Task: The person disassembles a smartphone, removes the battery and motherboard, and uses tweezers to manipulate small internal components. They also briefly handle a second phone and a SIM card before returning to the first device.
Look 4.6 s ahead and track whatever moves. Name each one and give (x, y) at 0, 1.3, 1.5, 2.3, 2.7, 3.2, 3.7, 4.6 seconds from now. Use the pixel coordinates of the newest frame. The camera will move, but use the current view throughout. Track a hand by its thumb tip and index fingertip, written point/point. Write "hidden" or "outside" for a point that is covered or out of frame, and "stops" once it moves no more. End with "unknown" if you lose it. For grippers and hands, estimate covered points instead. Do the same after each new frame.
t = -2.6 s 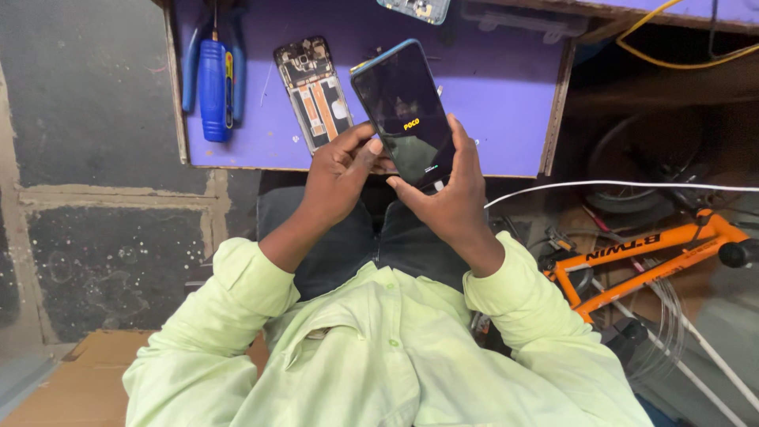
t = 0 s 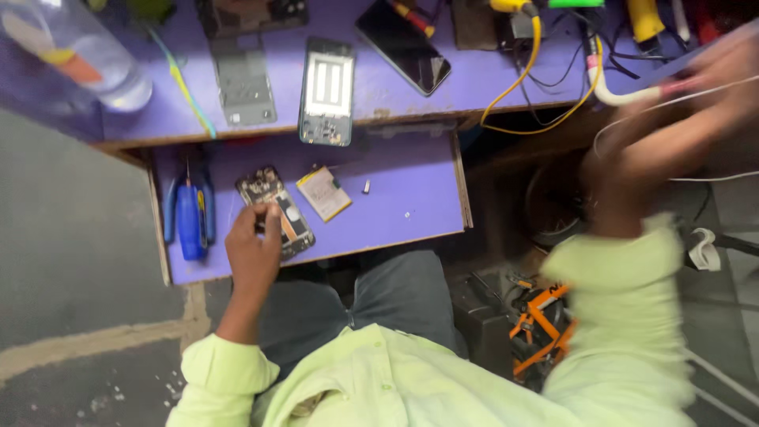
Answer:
opened smartphone with copper flex cables: (276, 213) (257, 213) (258, 219) (253, 209) (259, 218) (264, 227) (236, 239) (254, 244)
white phone battery with yellow edges: (324, 193) (324, 193) (321, 200) (322, 198) (321, 197) (318, 198) (313, 207) (306, 217)
phone motherboard: (262, 189) (241, 189) (246, 195) (248, 192) hidden hidden hidden hidden
white charging cable: (599, 140) (558, 153) (558, 153) hidden hidden hidden hidden hidden
left hand: (273, 212)/(270, 211) (308, 242)/(255, 211) (301, 242)/(251, 211) (281, 229)/(212, 209) (263, 224)/(226, 206) (242, 235)/(254, 201) (204, 244)/(221, 220) (213, 244)/(252, 223)
right hand: (542, 141)/(592, 120) (318, 236)/(316, 203) (320, 235)/(318, 203) (325, 228)/(339, 193) (329, 224)/(340, 191) (333, 222)/(340, 192) (332, 224)/(337, 192) (355, 191)/(356, 184)

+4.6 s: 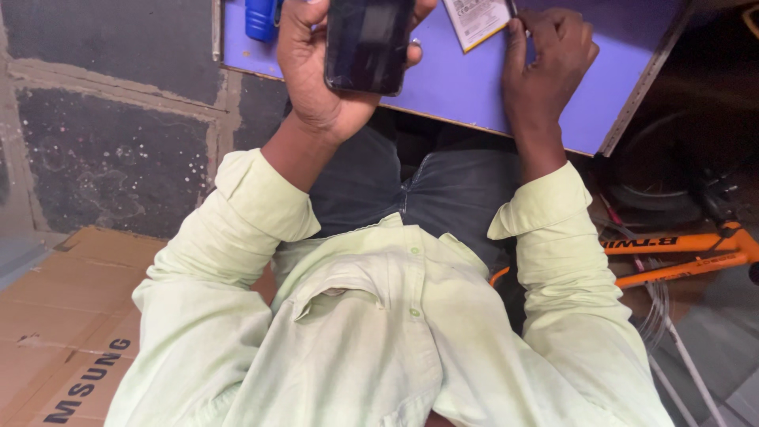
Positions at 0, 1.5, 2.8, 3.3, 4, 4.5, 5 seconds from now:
opened smartphone with copper flex cables: (370, 30) (461, 46) (409, 53) (412, 55) (450, 78) (461, 89) (468, 89)
phone motherboard: hidden hidden hidden hidden (470, 38) (483, 59) (487, 60)
left hand: outside (429, 63)/outside outside/(445, 12) (342, 4)/(445, 13) (418, 46)/(477, 66) (444, 80)/(477, 65) (454, 89)/(481, 56)
right hand: (515, 26)/(521, 16) (510, 90)/(478, 51) (446, 113)/(423, 98) (443, 111)/(440, 104) (467, 93)/(500, 83) (460, 88)/(484, 90) (461, 96)/(477, 94)

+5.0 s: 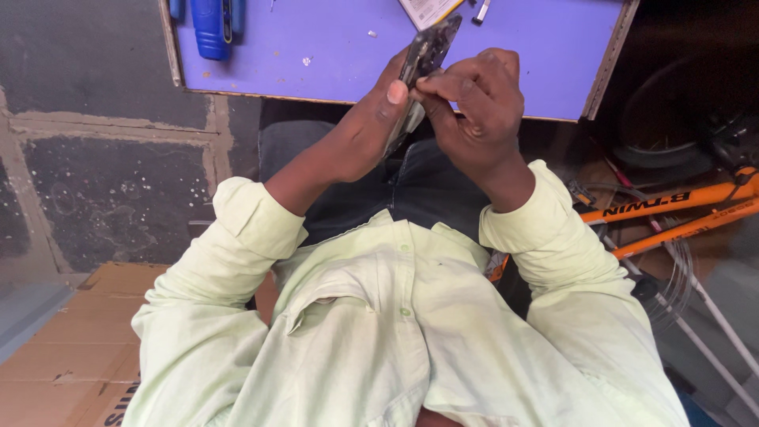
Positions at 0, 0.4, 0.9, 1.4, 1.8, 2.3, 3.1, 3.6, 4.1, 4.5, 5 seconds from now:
opened smartphone with copper flex cables: (417, 83) (408, 99) (403, 98) (403, 99) (406, 100) (409, 101) (412, 100) (403, 99) (415, 82) (418, 83) (426, 90)
phone motherboard: (432, 50) (421, 50) (412, 51) (412, 56) (414, 59) (419, 65) (423, 70) (414, 59) (419, 68) (422, 71) (423, 79)
left hand: (397, 88)/(427, 47) (396, 86)/(422, 62) (393, 90)/(412, 63) (407, 95)/(419, 69) (409, 95)/(422, 70) (413, 101)/(428, 61) (412, 103)/(421, 55) (408, 92)/(420, 61) (412, 101)/(422, 49) (413, 102)/(426, 52) (407, 120)/(434, 58)
right hand: (416, 90)/(428, 86) (407, 95)/(419, 90) (406, 98)/(410, 93) (415, 90)/(462, 45) (417, 92)/(464, 47) (415, 98)/(463, 46) (420, 102)/(471, 59) (421, 91)/(466, 56) (437, 75)/(459, 50) (442, 75)/(459, 54) (449, 79)/(456, 63)

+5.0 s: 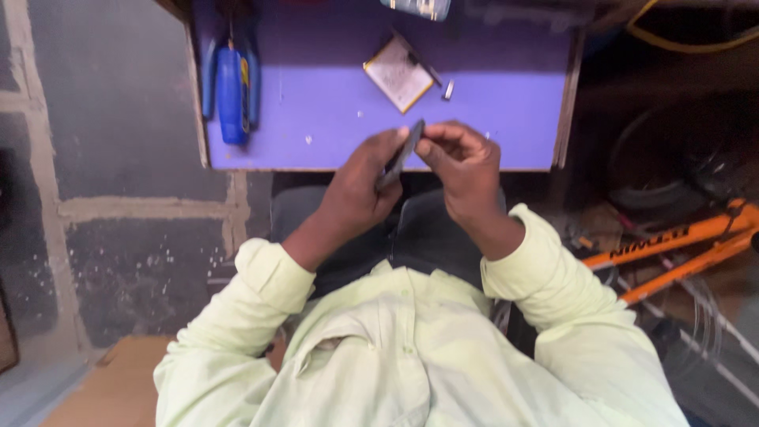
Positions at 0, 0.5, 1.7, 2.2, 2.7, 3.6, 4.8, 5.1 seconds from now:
opened smartphone with copper flex cables: (402, 155) (399, 162) (394, 159) (394, 158) (395, 158) (394, 160) (389, 165) (391, 166)
right hand: (421, 146)/(425, 133) (423, 145)/(434, 139) (405, 163)/(427, 128) (407, 161)/(429, 126) (407, 160)/(427, 128) (403, 161)/(424, 124) stops

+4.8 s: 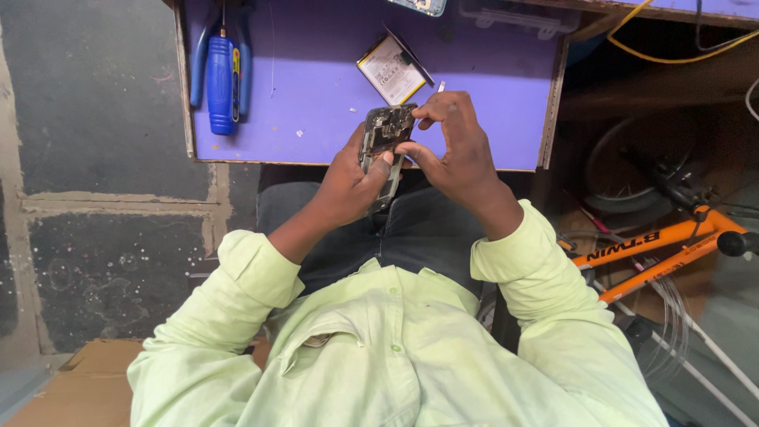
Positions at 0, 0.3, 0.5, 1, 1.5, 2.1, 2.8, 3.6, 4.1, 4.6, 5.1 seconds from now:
opened smartphone with copper flex cables: (384, 154) (388, 156) (391, 152) (388, 168) (387, 172) (389, 167) (386, 156) (370, 154) stops
curved metal tweezers: (409, 56) (409, 56) (409, 56) (409, 56) (409, 56) (409, 56) (409, 56) (489, 75) (459, 126) (452, 125) (450, 128)
phone motherboard: (390, 128) (395, 133) (395, 136) (397, 133) (397, 133) (395, 130) (378, 116) stops
left hand: (387, 155)/(394, 127) (389, 158)/(396, 127) (391, 157)/(395, 122) (389, 159)/(395, 130) (392, 157)/(397, 141) (389, 157)/(395, 137) (380, 141)/(386, 123) stops
right hand: (396, 149)/(420, 109) (397, 152)/(425, 115) (401, 152)/(427, 117) (398, 156)/(426, 117) (402, 160)/(424, 120) (401, 156)/(423, 117) (427, 78)/(440, 61) (525, 67)/(510, 52) (439, 125)/(454, 111) (433, 125)/(443, 118) (432, 127)/(444, 123)

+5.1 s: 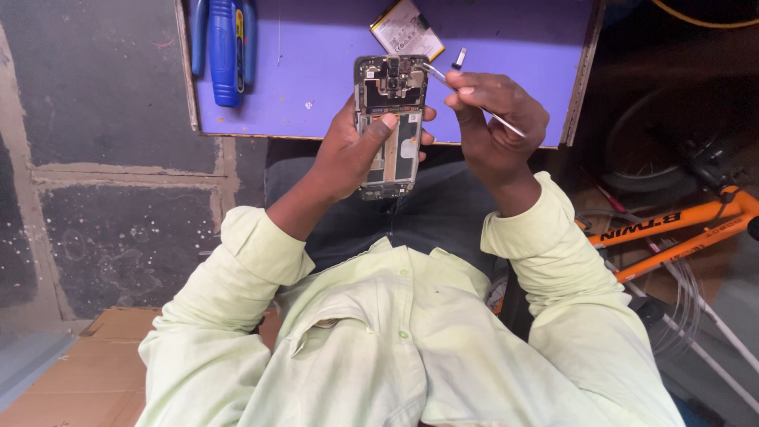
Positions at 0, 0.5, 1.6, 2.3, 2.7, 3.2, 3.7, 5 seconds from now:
opened smartphone with copper flex cables: (389, 126) (391, 130) (363, 115) (306, 58) stops
curved metal tweezers: (474, 100) (474, 106) (522, 100) (495, 104) (468, 109) (502, 97) (450, 163) (409, 184)
phone motherboard: (393, 82) (395, 85) (428, 59) (406, 75) (394, 95) (346, 67) (366, 84) (370, 111)
left hand: (393, 113)/(407, 88) (395, 114)/(413, 93) (368, 97)/(368, 80) (386, 112)/(368, 60) (382, 102)/(387, 63) (319, 110)/(367, 49) (336, 115)/(393, 69) (342, 154)/(395, 74)
right hand: (452, 99)/(465, 94) (450, 102)/(464, 97) (499, 91)/(522, 87) (472, 95)/(493, 94) (445, 106)/(460, 102) (486, 102)/(508, 76) (480, 186)/(472, 151) (410, 193)/(420, 175)

